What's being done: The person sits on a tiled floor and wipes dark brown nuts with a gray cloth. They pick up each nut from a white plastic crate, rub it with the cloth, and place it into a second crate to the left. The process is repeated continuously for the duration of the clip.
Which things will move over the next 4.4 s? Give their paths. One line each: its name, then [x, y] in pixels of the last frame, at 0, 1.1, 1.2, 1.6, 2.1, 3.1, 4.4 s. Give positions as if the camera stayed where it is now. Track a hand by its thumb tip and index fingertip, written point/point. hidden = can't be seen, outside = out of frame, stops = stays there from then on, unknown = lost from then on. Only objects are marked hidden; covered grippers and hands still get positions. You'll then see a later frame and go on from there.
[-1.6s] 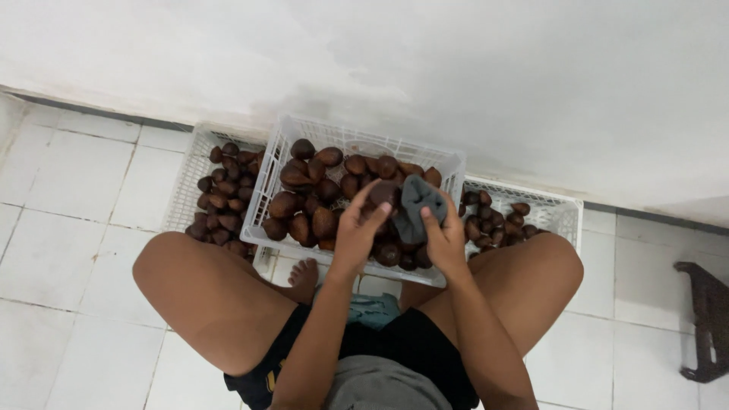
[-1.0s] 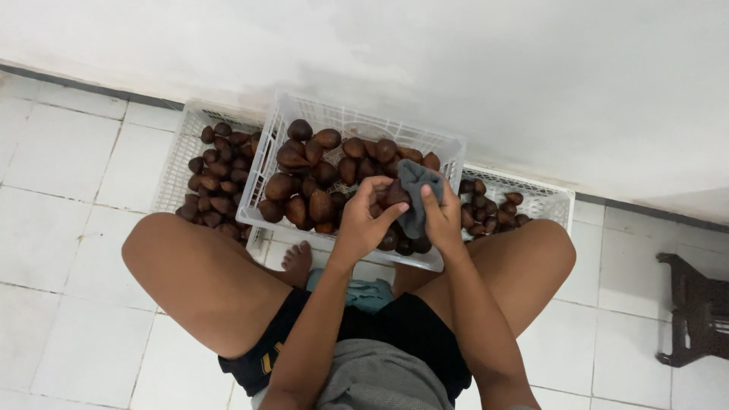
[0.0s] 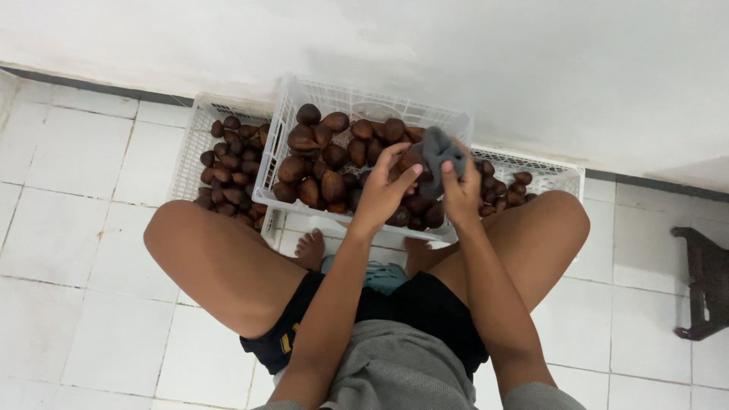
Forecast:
gray cloth: [440, 158] [370, 155] [373, 151] [403, 152] [397, 140] [395, 152] [404, 145]
dark brown nut: [410, 163] [356, 159] [357, 160] [365, 151] [366, 148] [375, 162] [372, 157]
left hand: [420, 165]/[409, 145] [373, 160]/[372, 140] [374, 162]/[378, 144] [368, 160]/[369, 134] [362, 150]/[365, 132] [370, 162]/[374, 142] [376, 161]/[373, 141]
right hand: [448, 161]/[448, 139] [374, 167]/[368, 134] [372, 155]/[368, 127] [421, 121]/[413, 122] [391, 143]/[404, 114] [381, 149]/[386, 136] [407, 137]/[406, 119]

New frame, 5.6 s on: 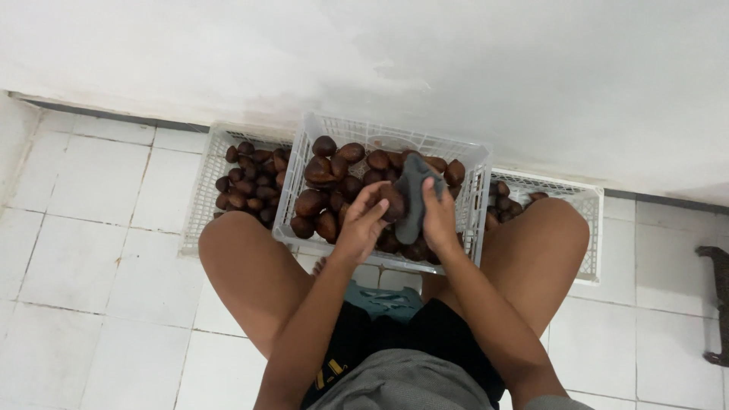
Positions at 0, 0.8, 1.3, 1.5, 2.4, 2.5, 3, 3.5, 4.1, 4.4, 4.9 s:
gray cloth: [415, 194] [419, 201] [364, 229] [323, 247] [266, 267] [264, 264] [262, 253] [237, 242] [229, 198] [289, 174] [481, 177]
dark brown nut: [391, 203] [390, 203] [343, 219] [303, 236] hidden hidden hidden hidden hidden hidden hidden
left hand: [386, 199]/[389, 183] [382, 198]/[395, 186] [333, 205]/[334, 208] [288, 218]/[297, 230] [173, 201]/[170, 188] [174, 201]/[168, 185] [181, 193]/[171, 177] [191, 188]/[181, 172] [233, 203]/[240, 171] [284, 172]/[289, 149] [392, 201]/[390, 184]
right hand: [428, 179]/[423, 171] [432, 172]/[424, 172] [344, 235]/[350, 203] [301, 253]/[299, 214] [253, 241]/[278, 246] [254, 237]/[281, 244] [260, 231]/[271, 234] [222, 225]/[241, 211] [226, 187]/[230, 171] [289, 205]/[307, 168] [483, 190]/[500, 168]

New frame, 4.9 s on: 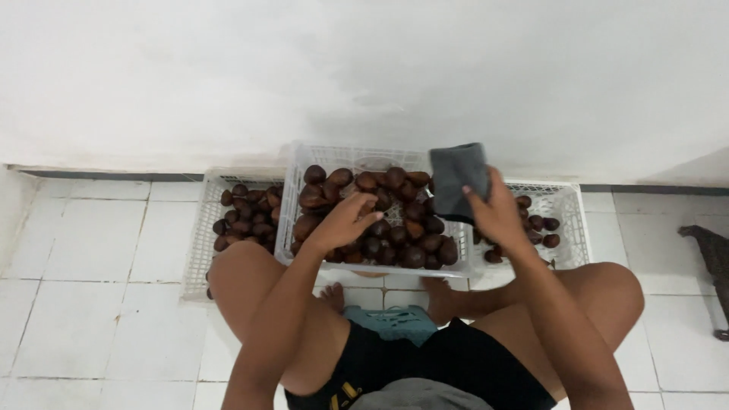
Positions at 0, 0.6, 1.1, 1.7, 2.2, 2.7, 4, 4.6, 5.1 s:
gray cloth: [458, 180] [514, 165] [521, 156] [438, 192] [457, 178] [465, 190] [430, 205] [433, 204] [434, 209]
dark brown nut: hidden hidden [423, 205] [417, 197] [411, 189] [414, 199] [413, 218] hidden hidden
left hand: [381, 212]/[378, 199] [424, 219]/[422, 206] [434, 211]/[423, 200] [442, 206]/[433, 191] [411, 197]/[397, 176] [415, 208]/[401, 190] [433, 216]/[420, 210] [432, 221]/[423, 218] [420, 224]/[430, 227]
right hand: [461, 191]/[474, 170] [516, 170]/[525, 158] [521, 161]/[531, 148] [465, 198]/[443, 191] [481, 177]/[479, 153] [463, 189]/[470, 166] [427, 205]/[420, 191] [429, 189]/[425, 194] [436, 196]/[429, 208]

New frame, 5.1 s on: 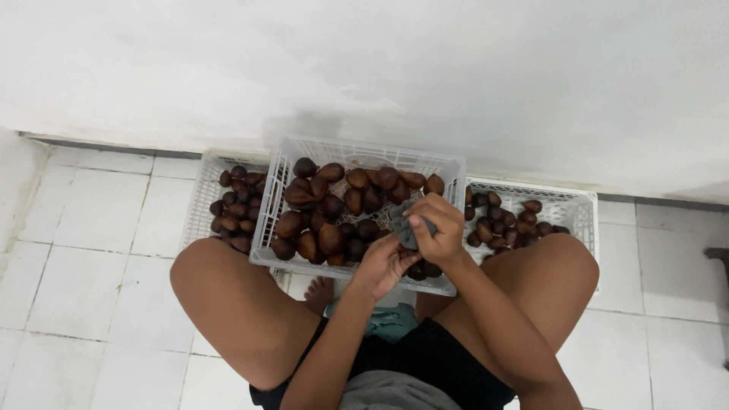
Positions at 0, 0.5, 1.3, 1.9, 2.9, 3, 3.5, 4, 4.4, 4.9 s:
gray cloth: [409, 225] [425, 221] [413, 208] [412, 220] [421, 208] [400, 214] [424, 223] [402, 217] [418, 223] [404, 213]
dark brown nut: hidden [411, 219] [399, 230] [396, 222] [404, 219] [404, 220] [405, 228] [392, 233] [407, 226] [387, 218]
left hand: [403, 232]/[414, 235] [414, 229]/[399, 207] [410, 239]/[396, 221] [405, 228]/[396, 214] [405, 223]/[401, 224] [406, 221]/[402, 221] [404, 237]/[396, 225] [400, 234]/[393, 226] [397, 234]/[406, 217] [395, 224]/[386, 212]
right hand: [410, 213]/[405, 222] [440, 178]/[415, 200] [419, 195]/[417, 203] [432, 188]/[405, 197] [439, 212]/[429, 213] [400, 219]/[395, 199] [427, 175]/[427, 196] [410, 196]/[404, 194] [426, 183]/[403, 196] [416, 201]/[407, 191]

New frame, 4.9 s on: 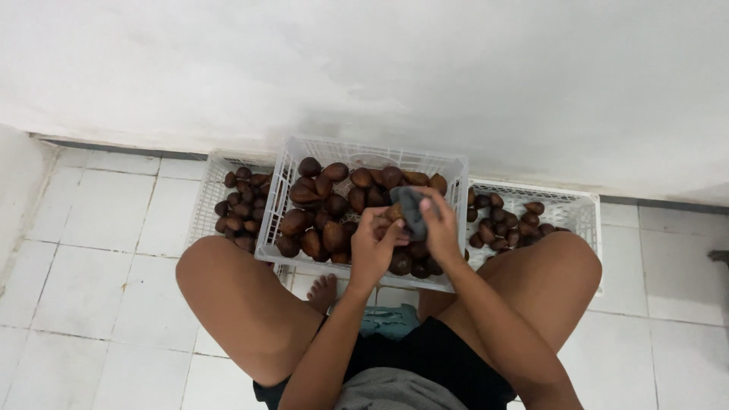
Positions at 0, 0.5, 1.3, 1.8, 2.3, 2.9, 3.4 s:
gray cloth: [410, 211] [413, 211] [444, 202] [432, 216] [437, 205] [424, 210] [400, 214]
dark brown nut: [394, 215] [399, 232] [418, 226] [412, 221] [406, 219] [413, 224] [380, 199]
left hand: [401, 221]/[392, 209] [413, 232]/[404, 217] [415, 237]/[410, 207] [411, 230]/[404, 209] [403, 224]/[397, 202] [412, 227]/[407, 208] [373, 208]/[368, 204]
right hand: [422, 199]/[413, 188] [416, 191]/[413, 207] [463, 166]/[441, 181] [441, 177]/[415, 191] [459, 166]/[431, 175] [435, 180]/[419, 186] [389, 225]/[407, 188]

